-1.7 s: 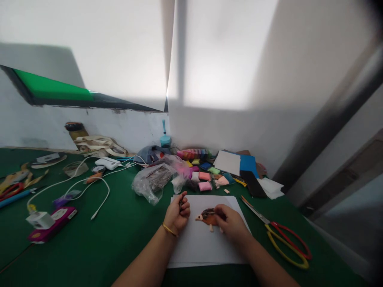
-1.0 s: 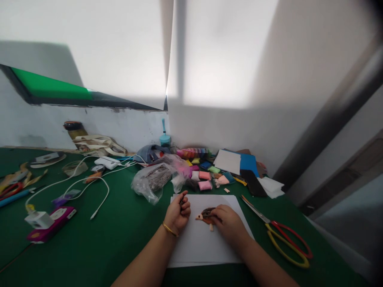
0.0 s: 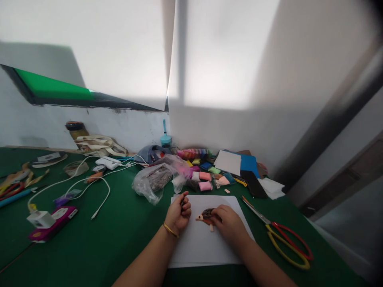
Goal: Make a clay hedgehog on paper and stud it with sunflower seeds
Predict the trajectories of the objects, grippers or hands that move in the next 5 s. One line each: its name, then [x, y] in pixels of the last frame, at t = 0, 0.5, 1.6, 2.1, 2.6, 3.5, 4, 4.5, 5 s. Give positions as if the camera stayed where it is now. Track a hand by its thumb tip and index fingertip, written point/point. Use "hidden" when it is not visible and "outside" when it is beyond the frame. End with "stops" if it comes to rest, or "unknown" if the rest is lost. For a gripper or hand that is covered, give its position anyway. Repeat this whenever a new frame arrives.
handful of sunflower seeds: [183, 203] [182, 203] [183, 204] [189, 209] [189, 209] [183, 204] stops
sunflower seed: hidden hidden hidden [199, 203] [209, 193] [215, 213] [213, 216] stops
left hand: [186, 194]/[186, 193] [186, 194]/[186, 193] [186, 195]/[187, 193] [190, 197]/[195, 195] [189, 197]/[194, 195] [182, 195]/[185, 192] stops
right hand: [214, 216]/[212, 218] [213, 216]/[211, 219] [215, 216]/[208, 214] [203, 205]/[200, 204] [215, 198]/[208, 192] [219, 215]/[215, 214] [216, 216]/[213, 217] [215, 216]/[213, 220] [217, 217]/[214, 217]

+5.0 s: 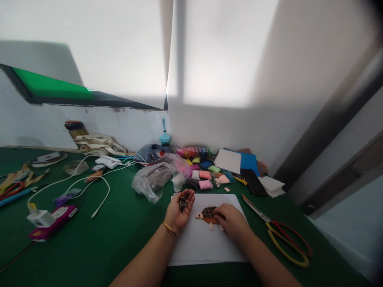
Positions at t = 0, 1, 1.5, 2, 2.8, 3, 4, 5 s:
handful of sunflower seeds: [183, 203] [189, 207] [186, 205] [184, 203] [184, 202] [184, 202] [184, 204] [190, 207]
sunflower seed: hidden [200, 209] [213, 194] [218, 208] [216, 210] [215, 210] [216, 209] hidden
left hand: [183, 193]/[185, 191] [189, 195]/[195, 191] [185, 193]/[191, 191] [182, 193]/[187, 190] [183, 193]/[188, 190] [183, 193]/[188, 190] [183, 193]/[188, 190] [189, 195]/[197, 192]
right hand: [217, 215]/[214, 215] [202, 211]/[200, 212] [216, 198]/[212, 194] [222, 209]/[217, 209] [219, 210]/[216, 213] [218, 210]/[215, 213] [220, 207]/[215, 206] [206, 202]/[200, 198]

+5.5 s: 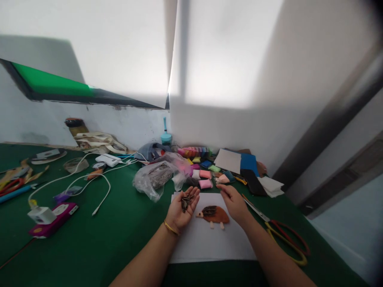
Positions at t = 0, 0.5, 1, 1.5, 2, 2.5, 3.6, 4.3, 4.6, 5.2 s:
sunflower seed: [217, 187] [220, 205] [219, 206] [218, 208] [217, 208] [216, 208] hidden hidden hidden hidden
sunflower seed: hidden hidden hidden hidden hidden hidden hidden [215, 196] [222, 204] [218, 205]
right hand: [223, 192]/[218, 188] [224, 206]/[220, 204] [224, 207]/[220, 207] [223, 210]/[219, 210] [221, 208]/[216, 210] [219, 208]/[215, 210] [221, 205]/[216, 203] [217, 198]/[215, 197] [226, 205]/[222, 203] [222, 205]/[218, 205]

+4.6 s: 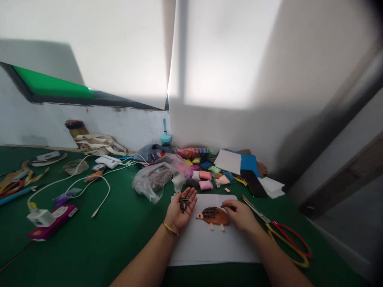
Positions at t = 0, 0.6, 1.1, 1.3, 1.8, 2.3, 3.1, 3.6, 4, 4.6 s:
handful of sunflower seeds: [184, 203] [184, 204] [185, 204] [184, 204] [185, 205] [185, 205] [191, 209] [185, 206] stops
sunflower seed: hidden hidden hidden hidden hidden hidden [195, 201] [224, 206] [222, 209] [217, 214]
left hand: [183, 193]/[188, 189] [183, 193]/[188, 189] [184, 193]/[189, 190] [183, 193]/[188, 190] [184, 193]/[188, 190] [184, 193]/[189, 189] [190, 195]/[195, 197] [185, 194]/[190, 191] stops
right hand: [226, 206]/[222, 205] [222, 207]/[218, 207] [221, 207]/[217, 208] [223, 208]/[217, 206] [221, 207]/[216, 208] [222, 207]/[217, 208] [199, 199]/[195, 199] [227, 208]/[225, 207] [226, 212]/[223, 211] [220, 214]/[218, 216]

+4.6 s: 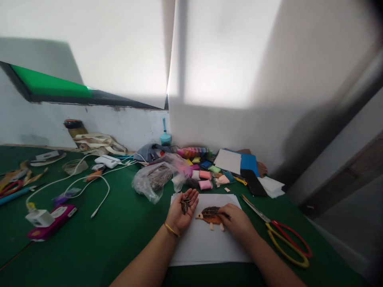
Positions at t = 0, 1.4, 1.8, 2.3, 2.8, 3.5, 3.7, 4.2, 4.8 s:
handful of sunflower seeds: [186, 205] [187, 206] [192, 211] [181, 204] [181, 203] [182, 204] [181, 204] [183, 205] [192, 211]
sunflower seed: hidden hidden [195, 204] [226, 196] [222, 208] [221, 208] [222, 208] [220, 209] hidden
left hand: [185, 193]/[190, 190] [186, 194]/[192, 191] [193, 197]/[200, 193] [181, 193]/[186, 188] [179, 193]/[184, 189] [180, 193]/[185, 189] [180, 193]/[185, 189] [181, 193]/[186, 190] [191, 196]/[199, 192]
right hand: [221, 214]/[218, 216] [220, 212]/[216, 213] [199, 205]/[197, 208] [229, 196]/[226, 195] [226, 209]/[222, 207] [224, 210]/[221, 211] [225, 210]/[221, 207] [224, 211]/[221, 211] [199, 204]/[196, 206]

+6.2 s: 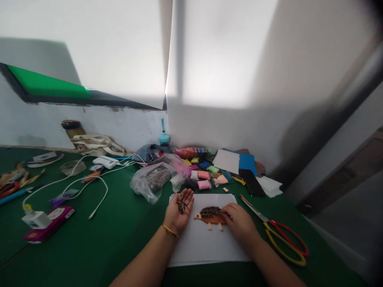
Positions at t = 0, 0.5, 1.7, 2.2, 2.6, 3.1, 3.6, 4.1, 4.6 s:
handful of sunflower seeds: [181, 206] [182, 206] [182, 207] [186, 209] [190, 211] [182, 206] stops
sunflower seed: hidden hidden hidden hidden [194, 205] [214, 203] [208, 218] [204, 220] [204, 220]
left hand: [179, 194]/[185, 190] [180, 194]/[186, 190] [180, 193]/[186, 191] [185, 195]/[191, 191] [189, 196]/[196, 193] [179, 193]/[186, 188] stops
right hand: [225, 214]/[220, 215] [222, 212]/[218, 214] [222, 212]/[218, 213] [206, 214]/[203, 216] [198, 207]/[194, 207] [219, 205]/[215, 205] [212, 222]/[208, 224] [209, 220]/[204, 222] [207, 222]/[200, 219]

